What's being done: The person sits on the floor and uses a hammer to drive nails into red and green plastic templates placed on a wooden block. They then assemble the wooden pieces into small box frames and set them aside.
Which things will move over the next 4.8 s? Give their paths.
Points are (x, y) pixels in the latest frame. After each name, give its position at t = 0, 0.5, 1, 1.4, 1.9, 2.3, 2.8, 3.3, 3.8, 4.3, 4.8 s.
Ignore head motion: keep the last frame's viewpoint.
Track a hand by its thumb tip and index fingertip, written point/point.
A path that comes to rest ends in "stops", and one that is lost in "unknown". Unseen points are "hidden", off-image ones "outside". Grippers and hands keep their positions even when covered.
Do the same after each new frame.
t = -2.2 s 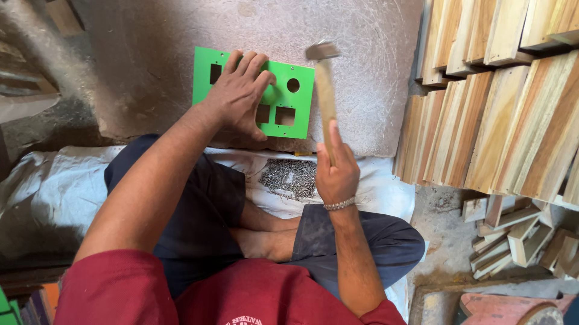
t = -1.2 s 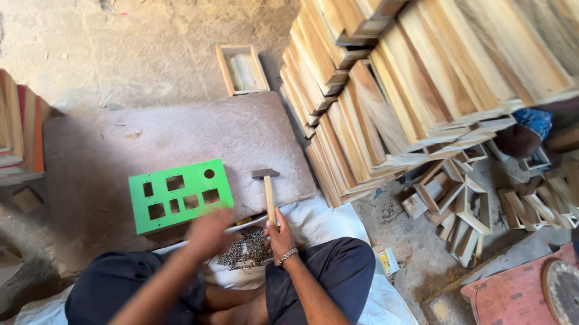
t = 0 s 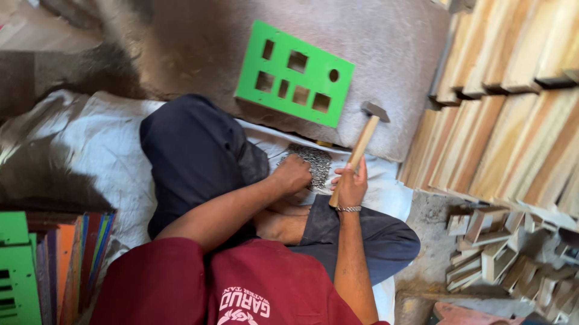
hammer with wooden handle: (360, 146) (363, 144) (360, 144) (360, 144) (360, 144) (360, 144) (360, 144) (364, 149) (340, 139) (356, 136) (304, 74)
wooden box with green cut-out panel: (294, 75) (294, 75) (294, 75) (289, 61) (287, 61) (288, 68) (314, 79) (277, 76) (269, 80) (300, 84) (307, 78)
left hand: (303, 182)/(301, 181) (309, 175)/(307, 174) (242, 34)/(244, 33) (258, 9)/(257, 10) (256, 9)/(257, 7) (260, 20)/(262, 13) (268, 36)/(270, 33) (244, 45)/(248, 36) (245, 42)/(248, 34) (274, 39)/(264, 2) (278, 39)/outside
right hand: (348, 166)/(360, 155) (351, 161)/(363, 150) (317, 145)/(327, 132) (242, 90)/(252, 67) (244, 90)/(251, 73) (251, 93)/(252, 95) (260, 104)/(261, 101) (356, 187)/(386, 176) (344, 174)/(347, 165) (347, 171)/(365, 154) (310, 125)/(326, 94)

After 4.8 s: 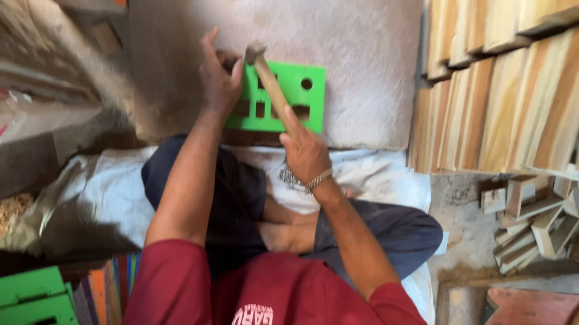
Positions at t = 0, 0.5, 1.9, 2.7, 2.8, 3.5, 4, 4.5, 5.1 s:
hammer with wooden handle: (275, 92) (276, 90) (323, 56) (280, 99) (293, 105) (319, 169) (307, 166) (304, 168) (309, 155)
wooden box with green cut-out panel: (273, 97) (272, 101) (270, 102) (271, 103) (270, 101) (266, 111) (259, 78) (254, 101) (273, 105)
left hand: (240, 68)/(216, 39) (239, 65)/(215, 34) (233, 73)/(217, 39) (230, 75)/(223, 47) (230, 72)/(223, 46) (251, 133)/(263, 71) (248, 89)/(224, 49) (247, 102)/(219, 67) (242, 106)/(227, 93)
right hand: (281, 141)/(289, 109) (281, 139)/(286, 106) (311, 125)/(325, 98) (282, 144)/(286, 115) (291, 156)/(302, 130) (321, 209)/(341, 190) (310, 209)/(327, 188) (313, 204)/(331, 184) (316, 183)/(332, 160)

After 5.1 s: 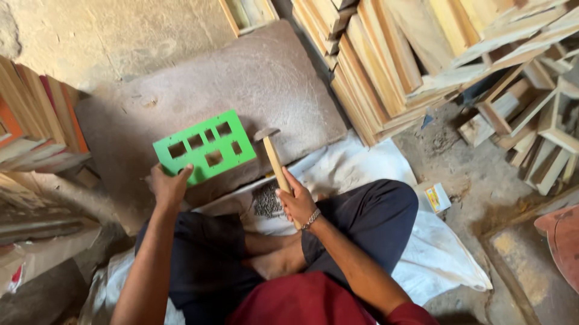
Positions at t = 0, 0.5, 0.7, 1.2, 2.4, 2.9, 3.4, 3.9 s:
hammer with wooden handle: (277, 169) (275, 160) (269, 166) (218, 111) (285, 157) (291, 158) (285, 164) (286, 154)
wooden box with green cut-out panel: (204, 148) (201, 129) (195, 121) (196, 124) (187, 147) (188, 154) stops
left hand: (189, 162)/(175, 159) (181, 140)/(153, 134) (182, 128)/(146, 93) (199, 124)/(166, 107) (168, 149)/(159, 153) (274, 204)/(272, 198) (282, 210)/(281, 209) (244, 190)/(247, 187)
right hand: (277, 188)/(283, 162) (276, 187)/(282, 163) (272, 192)/(278, 166) (254, 159)/(244, 125) (288, 181)/(293, 156) (290, 177)/(294, 156) (289, 184)/(293, 163) (284, 179)/(290, 158)

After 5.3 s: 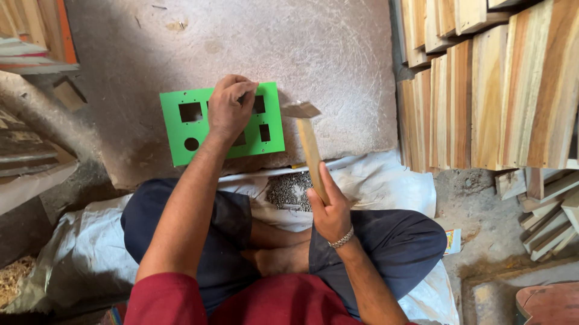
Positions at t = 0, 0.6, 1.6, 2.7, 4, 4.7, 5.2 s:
hammer with wooden handle: (311, 153) (282, 120) (447, 153) (335, 165) (343, 155) (254, 134) (221, 110)
left hand: (254, 92)/(254, 89) (250, 94)/(225, 61) (235, 95)/(218, 61) (282, 173)/(284, 168) (184, 85)/(182, 82) (188, 86)/(186, 79) (189, 84)/(153, 57)
right hand: (310, 191)/(324, 165) (291, 164)/(295, 132) (322, 169)/(323, 164) (332, 186)/(338, 163) (336, 180)/(347, 156) (264, 180)/(268, 150) (242, 153)/(235, 122)

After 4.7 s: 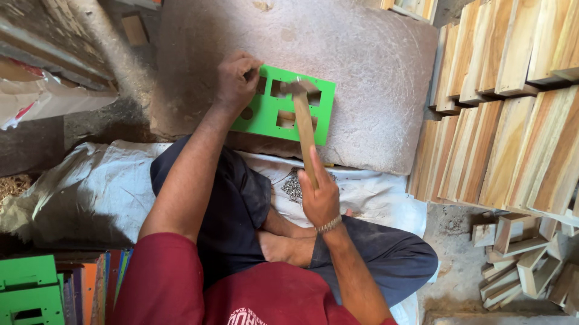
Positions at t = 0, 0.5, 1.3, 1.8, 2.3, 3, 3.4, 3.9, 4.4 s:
hammer with wooden handle: (306, 129) (284, 99) (291, 90) (282, 94) (350, 166) (336, 179) (371, 124) (339, 189) (337, 182)
wooden box with green cut-out panel: (281, 104) (281, 104) (281, 104) (281, 104) (278, 114) (332, 115) (330, 115) (288, 102) outside
left hand: (256, 68)/(260, 62) (255, 67)/(238, 32) (249, 69)/(233, 33) (240, 71)/(237, 45) (230, 78)/(221, 55) (314, 106)/(319, 39) (312, 106)/(318, 50) (271, 82)/(246, 59) outside
right hand: (301, 173)/(313, 147) (288, 143)/(294, 113) (297, 139)/(305, 109) (285, 138)/(294, 110) (331, 194)/(355, 173) (324, 203)/(348, 180) (364, 180)/(390, 143) (331, 204)/(343, 183) (328, 199)/(338, 181)

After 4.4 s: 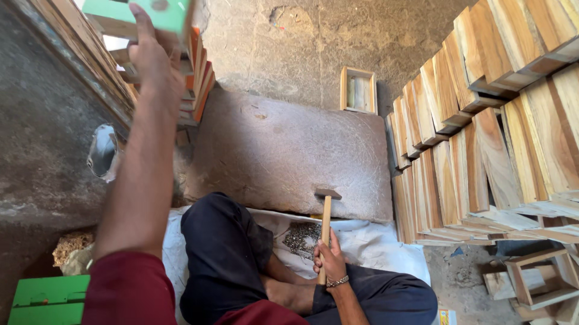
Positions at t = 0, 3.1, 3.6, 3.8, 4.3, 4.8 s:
hammer with wooden handle: (326, 227) (318, 242) (418, 177) (325, 160) (314, 248) (300, 222)
plain wooden box frame: hidden hidden (269, 159) (271, 159) (276, 158) (280, 152)
right hand: (319, 243)/(327, 228) (306, 255)/(310, 244) (368, 223)/(410, 216) (319, 202)/(335, 179) (302, 271)/(321, 241) (294, 261)/(310, 223)

